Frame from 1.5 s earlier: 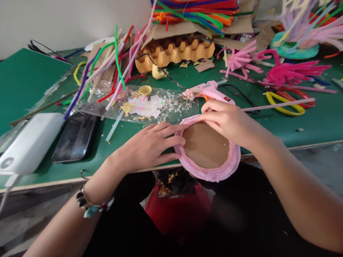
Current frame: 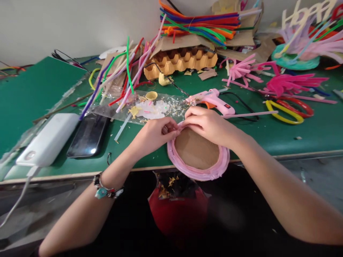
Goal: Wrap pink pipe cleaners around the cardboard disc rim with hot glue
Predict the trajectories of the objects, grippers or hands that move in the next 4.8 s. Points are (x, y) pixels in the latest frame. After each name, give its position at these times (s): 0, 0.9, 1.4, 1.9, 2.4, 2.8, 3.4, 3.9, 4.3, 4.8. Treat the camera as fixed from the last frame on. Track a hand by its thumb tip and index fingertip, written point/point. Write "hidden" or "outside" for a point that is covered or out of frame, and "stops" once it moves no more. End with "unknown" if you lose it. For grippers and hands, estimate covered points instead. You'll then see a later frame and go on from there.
long pink pipe cleaner: (241, 116) (245, 120) (254, 125) (256, 132) (256, 136) (259, 138) (260, 139) (260, 137) (258, 134) (271, 141)
left hand: (178, 133)/(178, 132) (176, 133)/(176, 133) (177, 132)/(176, 133) (169, 153)/(176, 152) (166, 157)/(177, 154) (166, 164)/(176, 153) (163, 164)/(176, 153) (160, 164)/(176, 153) (163, 164)/(174, 157) (168, 157)/(177, 137)
right hand: (186, 125)/(182, 131) (191, 126)/(187, 131) (193, 127)/(187, 133) (195, 129)/(186, 131) (196, 130)/(186, 131) (195, 131)/(186, 131) (196, 132)/(186, 131) (195, 132)/(186, 131) (194, 132)/(186, 130) (199, 132)/(189, 131)

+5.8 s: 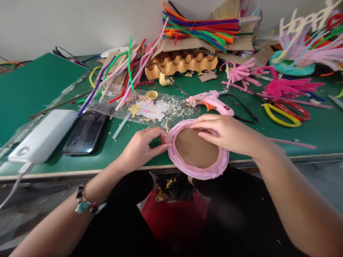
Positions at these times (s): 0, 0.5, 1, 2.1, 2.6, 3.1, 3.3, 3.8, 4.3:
cardboard disc with pink rim: (198, 148) (197, 149) (197, 149) (195, 148) (182, 139) stops
long pink pipe cleaner: (274, 140) (280, 145) (277, 143) (279, 146) hidden hidden hidden hidden hidden
left hand: (170, 143)/(166, 145) (188, 190)/(174, 189) (183, 172)/(180, 170) (180, 170)/(185, 168) (150, 149)/(161, 145) (158, 154)/(162, 149) (158, 155)/(161, 151) (159, 162)/(162, 153) (163, 171)/(168, 157)
right hand: (200, 133)/(189, 131) (200, 134)/(190, 131) (200, 133)/(190, 131) (199, 135)/(188, 130) (200, 128)/(192, 122) (199, 128)/(192, 125) (199, 129)/(192, 126) stops

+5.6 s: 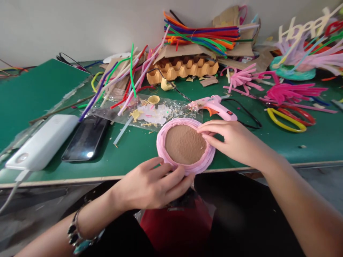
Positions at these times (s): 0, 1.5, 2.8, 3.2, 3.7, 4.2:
cardboard disc with pink rim: (185, 146) (186, 145) (187, 145) (195, 149) (188, 153) (187, 154)
long pink pipe cleaner: hidden hidden (220, 137) (269, 98) (246, 69) (170, 54)
left hand: (181, 183)/(189, 178) (195, 214)/(191, 211) (160, 136)/(168, 131) (167, 146)/(165, 155) (173, 134)/(169, 140) (176, 125)/(177, 130)
right hand: (205, 135)/(195, 135) (205, 140)/(205, 145) (231, 141)/(225, 144) (226, 117)/(219, 116) (205, 117)/(193, 119) (184, 120)/(173, 129)

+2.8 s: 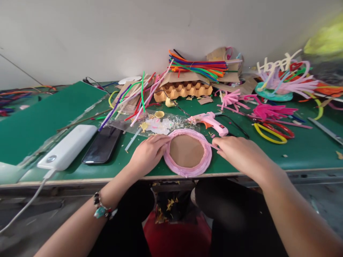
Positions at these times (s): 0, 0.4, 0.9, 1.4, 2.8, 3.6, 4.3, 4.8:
cardboard disc with pink rim: (187, 152) (193, 155) (188, 158) (187, 158) (188, 156) (188, 159) stops
long pink pipe cleaner: (214, 146) (246, 116) (225, 98) (175, 86) (123, 127) (133, 136) (132, 135) (134, 130)
pink hot glue gun: (208, 120) (208, 120) (208, 120) (208, 120) (213, 112) (222, 113) (220, 108) (201, 121)
left hand: (165, 144)/(171, 140) (171, 151)/(169, 160) (176, 142)/(172, 147) (178, 135)/(178, 139) (159, 130)/(164, 136) (164, 132)/(169, 135) (163, 131)/(168, 135) (161, 131)/(165, 139)
right hand: (224, 149)/(219, 152) (217, 129)/(212, 129) (200, 129)/(192, 131) (184, 130)/(176, 137) (208, 123)/(215, 119) (219, 120)/(223, 122) (217, 124)/(223, 112) (204, 133)/(207, 120)

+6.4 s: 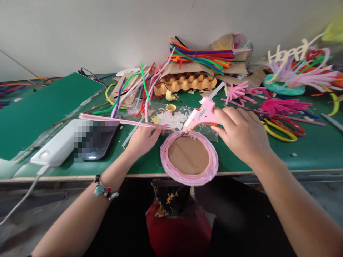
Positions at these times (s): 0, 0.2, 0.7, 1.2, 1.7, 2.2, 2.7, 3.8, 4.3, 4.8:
pink hot glue gun: (204, 114) (206, 114) (210, 113) (211, 113) (214, 114) (216, 114) (218, 114) (220, 117) (218, 115) (222, 117)
right hand: (215, 125)/(212, 114) (216, 124)/(214, 113) (222, 124)/(217, 111) (227, 122)/(219, 112) (229, 121)/(220, 113) (232, 121)/(227, 112) (229, 122)/(230, 110) (244, 125)/(233, 121) (243, 119)/(232, 116) (250, 124)/(234, 120)

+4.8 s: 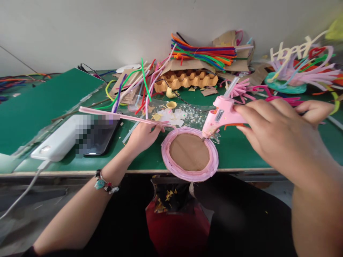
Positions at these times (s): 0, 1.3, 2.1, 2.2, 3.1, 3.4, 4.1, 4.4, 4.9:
cardboard disc with pink rim: (190, 153) (186, 151) (188, 161) stops
long pink pipe cleaner: (126, 117) (113, 100) (179, 84) (187, 118) (201, 123) (228, 130) (223, 125) stops
pink hot glue gun: (223, 114) (213, 114) (217, 114) stops
left hand: (161, 124)/(164, 134) (164, 118)/(171, 126) (163, 137)/(169, 134) (160, 142)/(166, 139) (161, 154)/(168, 150) (161, 153)/(169, 149) (161, 152)/(170, 148) stops
right hand: (251, 121)/(236, 117) (210, 117)/(203, 115) (181, 123)/(179, 124) (182, 124)/(181, 127) (182, 132)/(179, 135) (186, 133)/(184, 137) (189, 134)/(187, 140) stops

